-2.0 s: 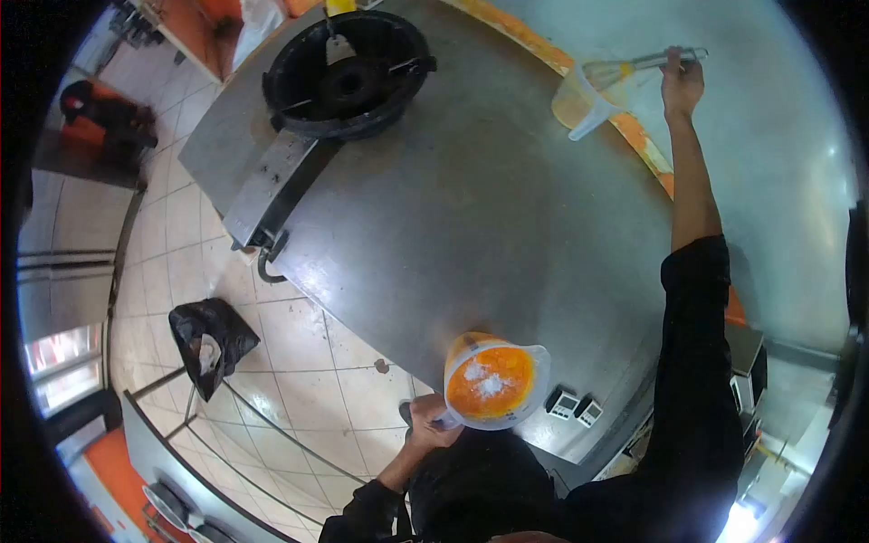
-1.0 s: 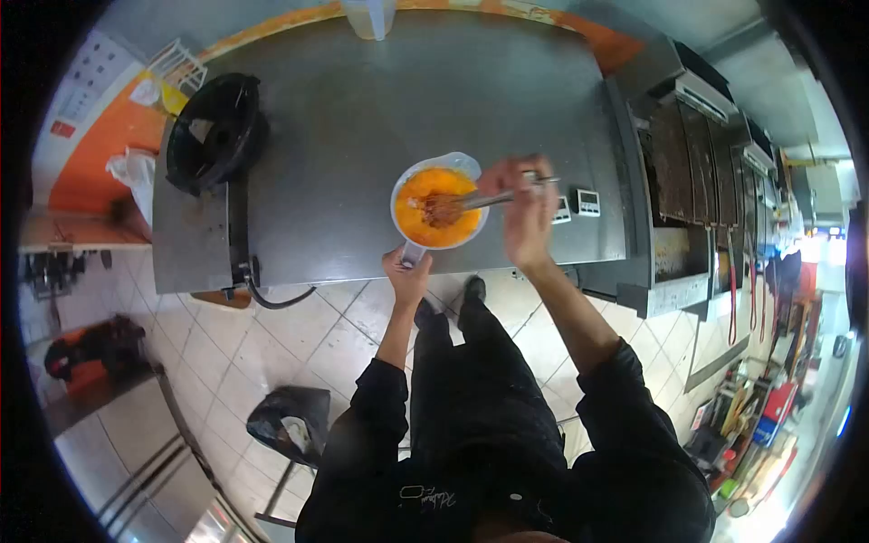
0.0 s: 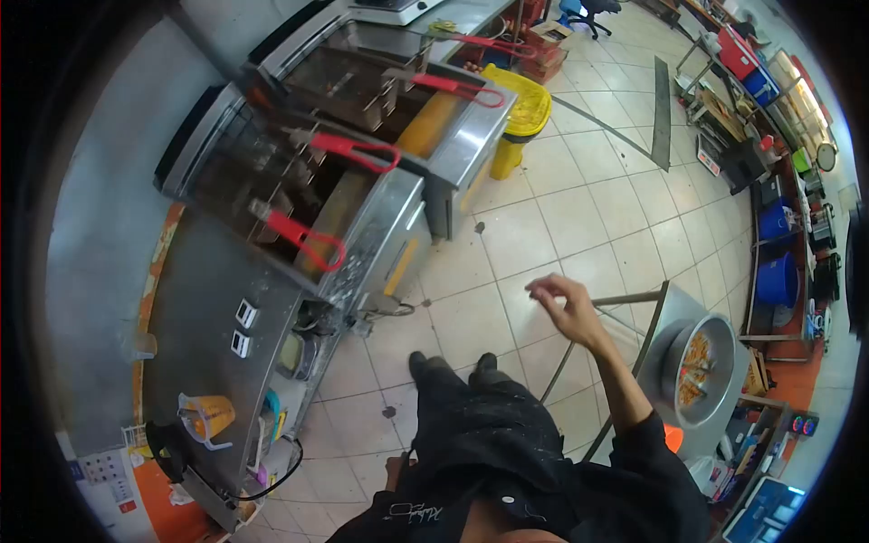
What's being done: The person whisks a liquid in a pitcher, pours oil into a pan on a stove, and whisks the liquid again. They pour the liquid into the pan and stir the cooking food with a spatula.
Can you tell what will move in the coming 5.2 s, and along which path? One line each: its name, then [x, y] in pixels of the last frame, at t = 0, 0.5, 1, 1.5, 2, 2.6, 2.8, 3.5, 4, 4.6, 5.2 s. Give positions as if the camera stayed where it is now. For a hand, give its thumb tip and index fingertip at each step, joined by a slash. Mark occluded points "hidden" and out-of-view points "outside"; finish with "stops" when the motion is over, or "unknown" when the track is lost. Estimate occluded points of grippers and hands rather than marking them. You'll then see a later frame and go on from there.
slotted spatula: hidden outside outside outside outside outside outside [279, 455] [196, 498] [174, 475] [157, 477]
brown frying pan: hidden hidden outside outside outside outside outside [256, 503] [176, 496] [160, 456] [160, 454]
left hand: [404, 450]/[411, 458] [465, 322]/[471, 329] [543, 192]/[547, 199] [615, 133]/[616, 140] [657, 147]/[652, 154] [654, 211]/[650, 212] [631, 232]/[627, 237] [563, 411]/[555, 410] [463, 533]/[462, 528] [243, 524]/[240, 524] [233, 503]/[237, 503]
right hand: [539, 289]/[533, 285] [547, 34]/[544, 34] outside outside outside outside outside [332, 456]/[333, 451] [210, 512]/[214, 509] [183, 486]/[186, 487] [176, 485]/[176, 479]

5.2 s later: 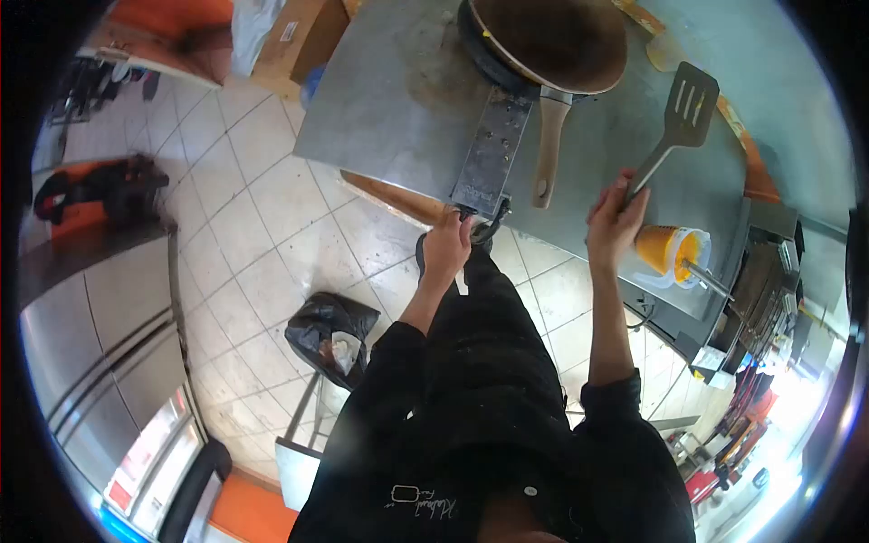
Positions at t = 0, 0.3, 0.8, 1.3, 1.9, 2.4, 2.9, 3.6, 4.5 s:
slotted spatula: [665, 147] [647, 135] [483, 143] [481, 139] [487, 146] [496, 163] stops
left hand: [470, 216]/[458, 213] [463, 210]/[475, 217] [469, 217]/[460, 224] [467, 216]/[462, 216] [469, 219]/[460, 217] [451, 210]/[467, 214] [453, 210]/[472, 222] [407, 238]/[418, 243] [260, 15]/outside
right hand: [619, 177]/[618, 169] [616, 194]/[615, 179] [488, 224]/[501, 199] [500, 187]/[500, 157] [515, 190]/[514, 164] [545, 193]/[537, 173] [556, 202]/[559, 172] outside unknown

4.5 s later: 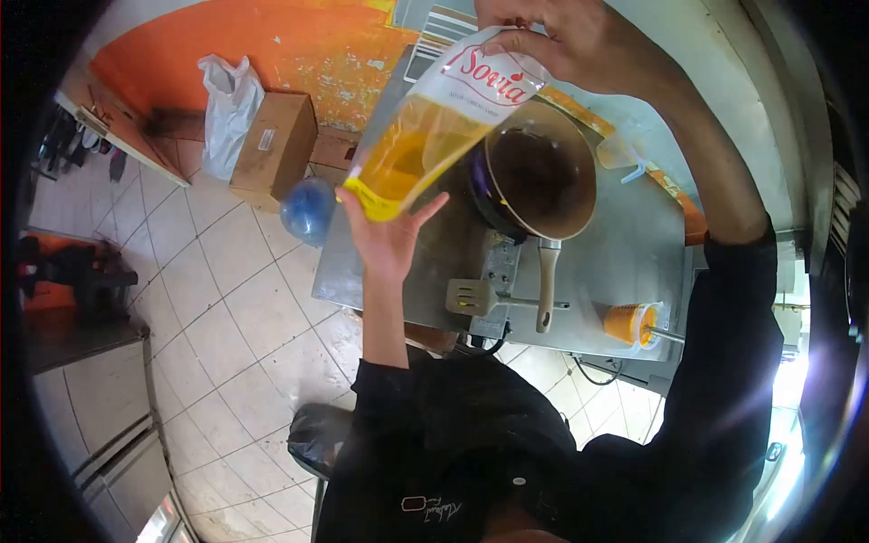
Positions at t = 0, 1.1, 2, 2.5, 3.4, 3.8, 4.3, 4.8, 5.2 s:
brown frying pan: [538, 172] [538, 172] [538, 172] [538, 172] [547, 171] [541, 175] [542, 180] [578, 198] [565, 358]
Sovia cooking oil pouch: [441, 125] [505, 199] [533, 221] [537, 210] [418, 195] [386, 214] [368, 238] [365, 229] [365, 229]
left hand: [334, 188]/[376, 147] [509, 276]/[489, 237] [587, 337]/[561, 263] [513, 302]/[516, 256] [570, 307]/[543, 284] [566, 300]/[553, 283] [554, 302]/[547, 289] [563, 308]/[557, 292] [551, 331]/[536, 321]
right hand: [507, 47]/[507, 32] [624, 147]/[617, 132] [682, 143]/[676, 128] [656, 155]/[643, 139] [420, 154]/[409, 149] [373, 166]/[370, 167] [356, 200]/[356, 199] [591, 288]/[600, 273] [674, 363]/[678, 367]

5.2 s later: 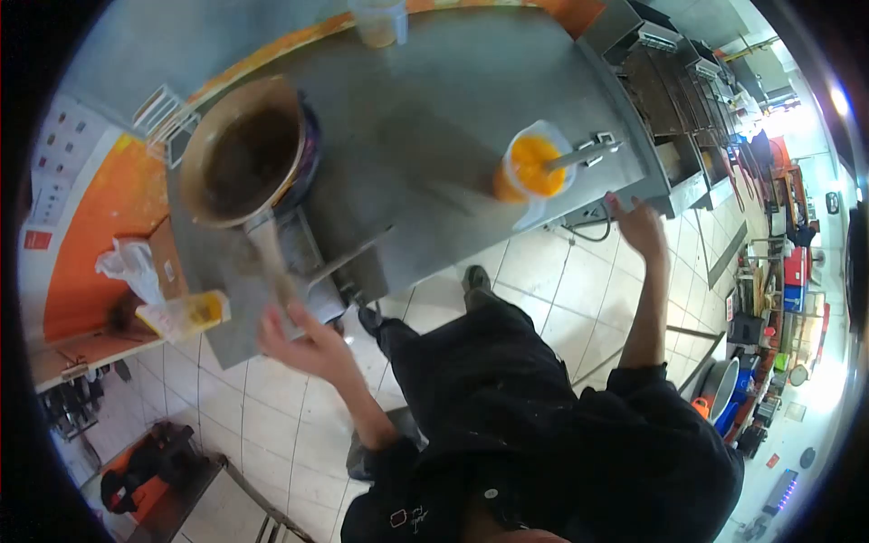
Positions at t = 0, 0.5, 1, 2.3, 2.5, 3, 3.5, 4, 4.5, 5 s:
clear plastic pitcher of eggs: [535, 164] [525, 168] [569, 207] [612, 346] [609, 348] [593, 340] [594, 345] [597, 349] [596, 353] [589, 353]
metal whisk: [578, 156] [564, 154] [632, 229] [650, 375] [647, 378] [654, 369] [636, 380] [649, 370] [651, 379] [638, 378]
left hand: [301, 305]/[284, 305] [536, 204]/[529, 214] [560, 257]/[559, 265] [589, 393]/[588, 388] [579, 395]/[581, 392] [566, 393]/[567, 390] [561, 393]/[563, 392] [569, 397]/[568, 398] [562, 395]/[559, 395] [555, 398]/[556, 398]
right hand: [608, 190]/[629, 190] [579, 116]/[576, 140] [663, 193]/[654, 215] [709, 352]/[693, 375] [707, 357]/[690, 380] [727, 366]/[709, 384] [699, 361]/[681, 386] [720, 364]/[700, 387] [729, 366]/[713, 388] [702, 369]/[686, 390]

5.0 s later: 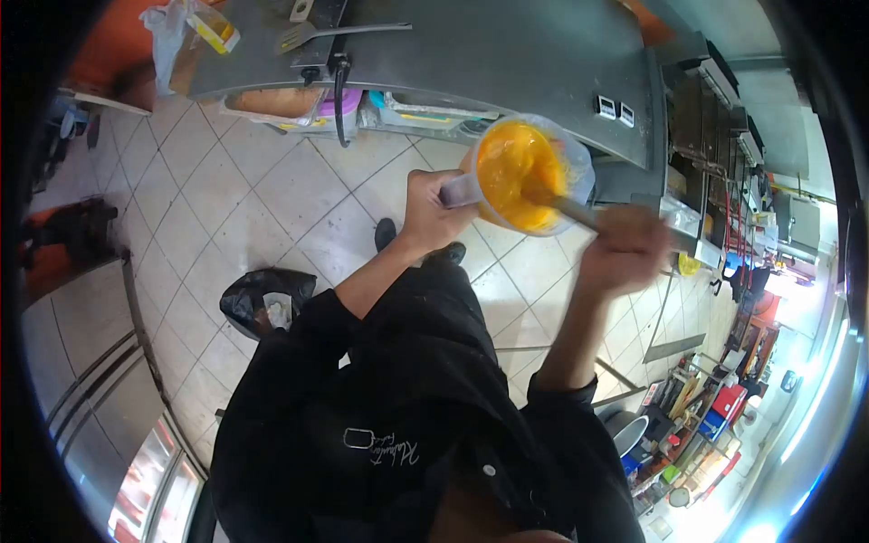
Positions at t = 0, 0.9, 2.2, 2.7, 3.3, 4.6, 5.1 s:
metal whisk: [580, 213] [586, 222] [584, 226] [581, 225] [582, 224] [591, 235] [610, 223]
right hand: [666, 219]/[640, 248] [670, 221]/[647, 243] [674, 234]/[648, 245] [679, 214]/[651, 246] [677, 225]/[655, 253] [699, 223]/[672, 253] [695, 217]/[670, 245]

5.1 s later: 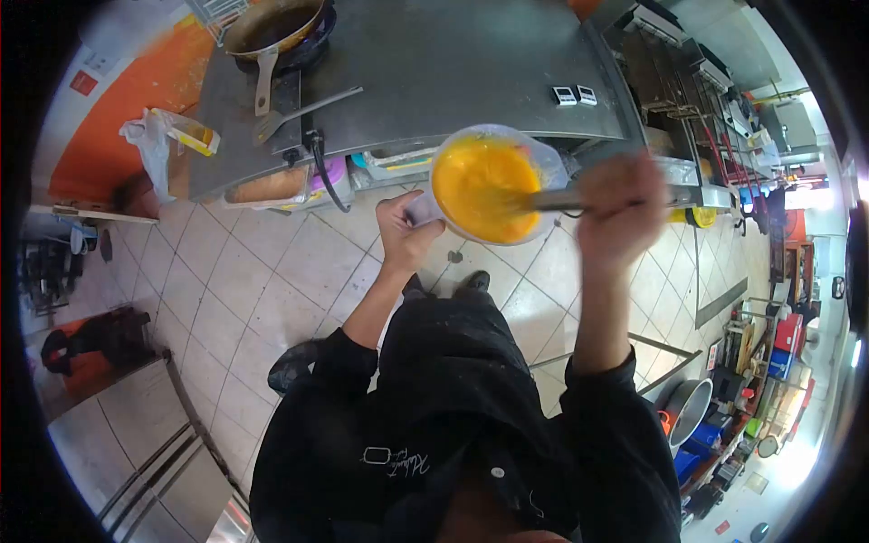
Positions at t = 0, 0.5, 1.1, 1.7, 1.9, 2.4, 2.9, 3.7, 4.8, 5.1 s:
clear plastic pitcher of eggs: [494, 185] [496, 180] [500, 178] [503, 178] [504, 176] [507, 173] [508, 173] [505, 173] [515, 187] [514, 190]
metal whisk: [555, 200] [569, 190] [550, 202] [575, 185] [579, 197] [568, 188] [559, 194] [565, 200] [555, 220] [578, 211]
left hand: [440, 215]/[437, 212] [447, 216]/[446, 204] [447, 207]/[450, 195] [452, 212]/[453, 200] [450, 212]/[452, 200] [456, 208]/[458, 192] [460, 205]/[462, 191] [455, 201]/[457, 187] [462, 211]/[456, 207] [461, 220]/[460, 211]
right hand: [634, 159]/[620, 196] [636, 153]/[621, 181] [635, 139]/[625, 178] [644, 159]/[631, 186] [660, 174]/[644, 207] [642, 153]/[628, 193] [646, 161]/[628, 201] [665, 154]/[652, 200] [653, 184]/[632, 217] [665, 182]/[650, 216]

